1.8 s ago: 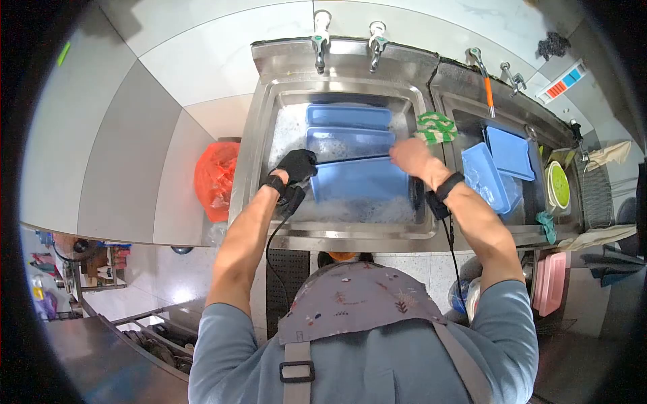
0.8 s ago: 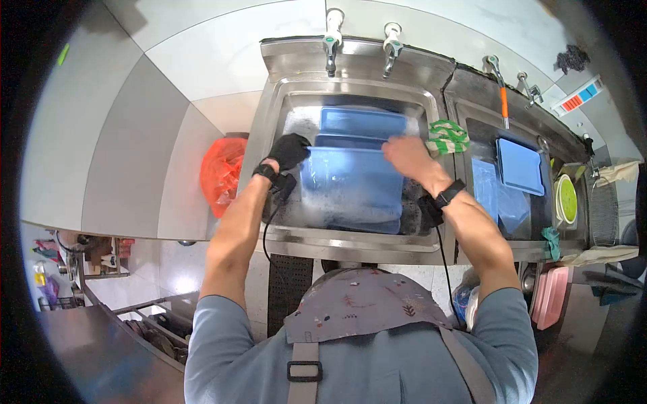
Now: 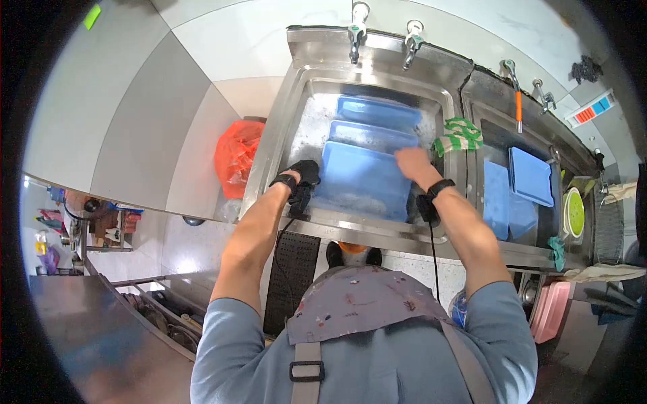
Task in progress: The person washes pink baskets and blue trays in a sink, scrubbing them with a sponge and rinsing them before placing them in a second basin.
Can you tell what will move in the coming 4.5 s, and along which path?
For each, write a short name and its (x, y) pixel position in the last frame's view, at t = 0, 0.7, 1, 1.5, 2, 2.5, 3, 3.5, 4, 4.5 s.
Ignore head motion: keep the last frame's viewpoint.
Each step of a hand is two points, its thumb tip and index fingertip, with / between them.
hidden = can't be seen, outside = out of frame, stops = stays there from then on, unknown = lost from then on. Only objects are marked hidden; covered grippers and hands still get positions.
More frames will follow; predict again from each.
light blue plastic tray: (364, 180) (363, 179) (351, 155) (337, 164) (344, 166) (354, 159) (350, 133) (363, 157) (381, 165) (377, 172)
left hand: (319, 179)/(315, 173) (316, 175)/(308, 172) (305, 171)/(305, 162) (324, 177)/(314, 176) (325, 157)/(320, 146) (316, 148)/(306, 147) (306, 120)/(304, 115) (308, 167)/(322, 155) (341, 197)/(360, 177) (397, 204)/(398, 158)
right hand: (402, 158)/(402, 159) (395, 155)/(399, 154) (385, 128)/(388, 129) (356, 135)/(355, 136) (369, 143)/(375, 143) (395, 142)/(399, 145) (394, 130)/(394, 130) (412, 144)/(405, 132) (431, 135)/(426, 118) (415, 136)/(411, 120)

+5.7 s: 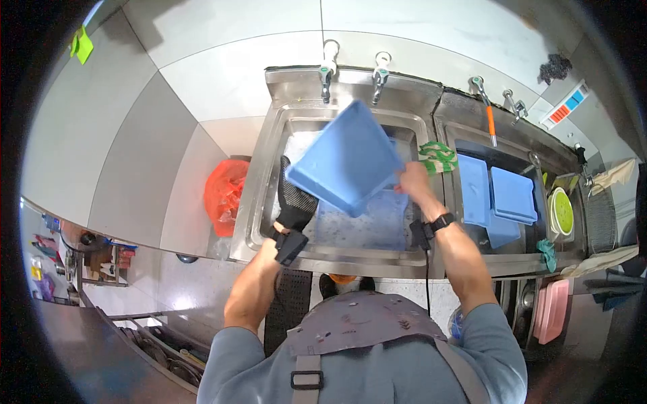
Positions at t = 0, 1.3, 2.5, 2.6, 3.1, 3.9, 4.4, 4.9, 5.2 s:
light blue plastic tray: (346, 158) (477, 166) (479, 214) stops
periwinkle blue plastic tray: (362, 218) (362, 218) (364, 215) (366, 212) (359, 193) (341, 194) (345, 181) (347, 174) (350, 170)
left hand: (305, 172)/(307, 157) (335, 186)/(326, 185) (322, 189)/(316, 187) (323, 189)/(318, 187) (320, 168)/(322, 166) (363, 196)/(342, 167) (366, 195)/(344, 167) (366, 187)/(341, 165) (362, 190)/(335, 169)
right hand: (399, 173)/(399, 171) (452, 184)/(445, 182) (390, 190)/(389, 188) (390, 187)/(389, 184) (391, 158)/(392, 157) (375, 177)/(380, 177) (383, 172)/(388, 173) (386, 168)/(391, 170) (390, 163)/(395, 166)

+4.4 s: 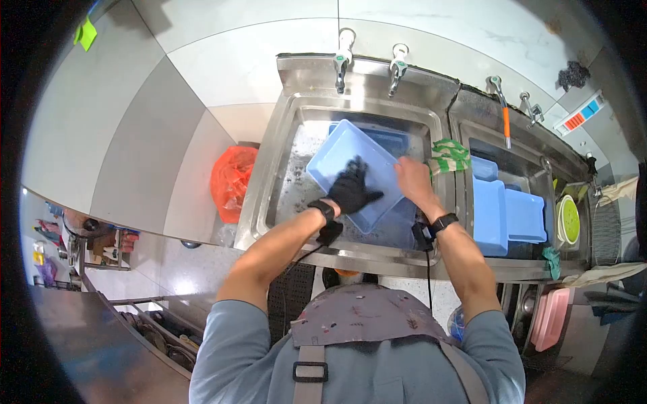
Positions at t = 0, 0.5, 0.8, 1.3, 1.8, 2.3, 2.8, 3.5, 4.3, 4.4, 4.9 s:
periwinkle blue plastic tray: (357, 176) (360, 169) (364, 165) (363, 168) (363, 173) (360, 178) (333, 187) (345, 180) (339, 146) (339, 145) (347, 181)
left hand: (377, 190)/(356, 160) (377, 181)/(352, 157) (373, 185)/(346, 161) (363, 185)/(339, 161) (359, 193)/(338, 167) (341, 193)/(330, 171) (326, 210)/(318, 199) (316, 198)/(313, 194) (306, 153)/(310, 151) (304, 150)/(305, 150) (297, 183)/(308, 161)
right hand: (396, 168)/(401, 169) (399, 164)/(404, 166) (403, 159)/(409, 162) (404, 164)/(410, 167) (403, 167)/(409, 171) (402, 169)/(406, 171) (355, 171)/(357, 169) (374, 168)/(376, 167) (395, 166)/(399, 160) (394, 168)/(397, 162) (405, 168)/(402, 144)

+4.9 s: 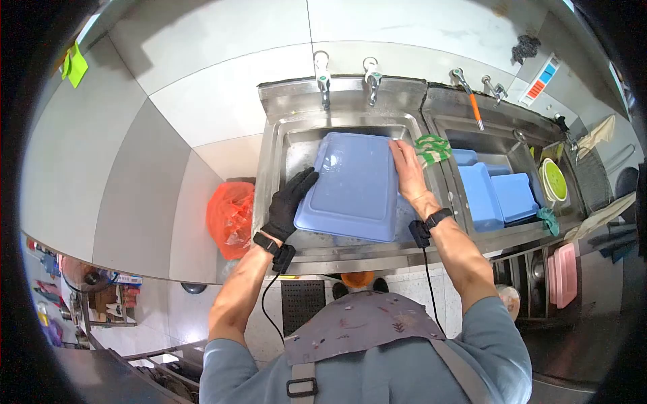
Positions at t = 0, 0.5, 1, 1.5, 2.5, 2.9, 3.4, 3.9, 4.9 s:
periwinkle blue plastic tray: (350, 186) (341, 190) (367, 198) (439, 206) (429, 207) (427, 205) (434, 202) (449, 200) (449, 200)
black and grey work glove: (561, 123) (561, 123) (561, 123) (561, 123) (561, 123) (561, 123) (562, 123) (545, 112) (445, 271)
left hand: (306, 195)/(314, 173) (301, 196)/(310, 191) (336, 209)/(342, 200) (426, 206)/(419, 211) (447, 178)/(440, 178) (464, 173)/(461, 176) (494, 180)/(488, 178) (510, 176)/(507, 176) (467, 270)/(463, 266)
right hand: (398, 164)/(393, 143) (388, 165)/(384, 145) (406, 171)/(397, 151) (477, 188)/(472, 171) (550, 187)/(549, 186) (567, 163)/(566, 161) (566, 134)/(566, 134) (570, 121)/(565, 114) (467, 271)/(462, 258)

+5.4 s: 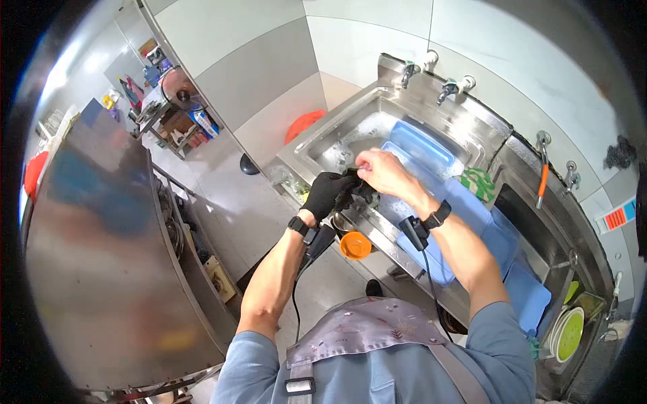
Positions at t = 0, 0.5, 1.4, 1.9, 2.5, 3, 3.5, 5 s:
black and grey work glove: (358, 188) (336, 158) (335, 125) (368, 132) (363, 135) (364, 128) (365, 130) (383, 117)
left hand: (354, 177)/(352, 194) (331, 144)/(337, 144) (335, 134)/(335, 135) (357, 153)/(354, 154) (369, 153)/(367, 154) (369, 165)/(368, 166) (368, 166)/(365, 168) (357, 136)/(358, 129)
right hand: (365, 165)/(362, 160) (336, 144)/(332, 140) (346, 134)/(344, 137) (371, 134)/(368, 129) (372, 125)/(363, 127) (360, 117)/(351, 114) (362, 122)/(355, 122) (396, 106)/(384, 94)

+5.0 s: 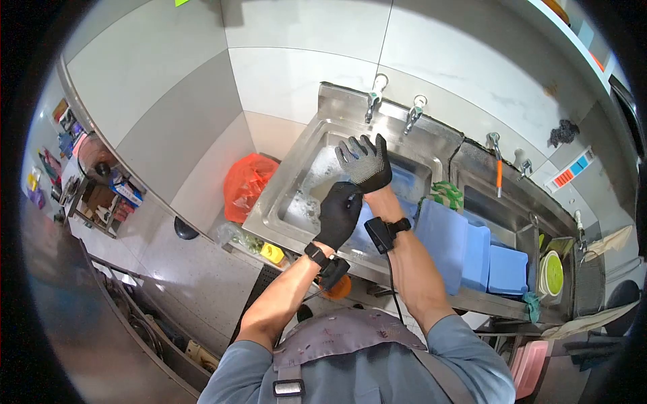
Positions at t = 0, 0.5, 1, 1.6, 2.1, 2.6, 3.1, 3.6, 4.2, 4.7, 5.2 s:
black and grey work glove: (366, 164) (367, 163) (363, 164) (358, 177) (363, 177) (364, 179) (365, 182) (365, 198) (352, 186) (368, 170) (368, 179)
left hand: (358, 197)/(359, 189) (356, 200)/(360, 198) (349, 192)/(344, 188) (350, 203)/(346, 202) (348, 195)/(346, 188) (349, 192)/(347, 192) (348, 203)/(350, 197) (374, 215)/(380, 205) (387, 209)/(395, 201) (364, 203)/(358, 201) (364, 223)/(365, 221)
right hand: (374, 148)/(361, 138) (386, 139)/(360, 130) (344, 167)/(351, 155) (343, 192)/(336, 172) (350, 189)/(352, 181) (348, 193)/(349, 180) (344, 199)/(347, 182) (344, 208)/(341, 199) (342, 194)/(334, 188) (368, 140)/(358, 138) (361, 153)/(350, 152)

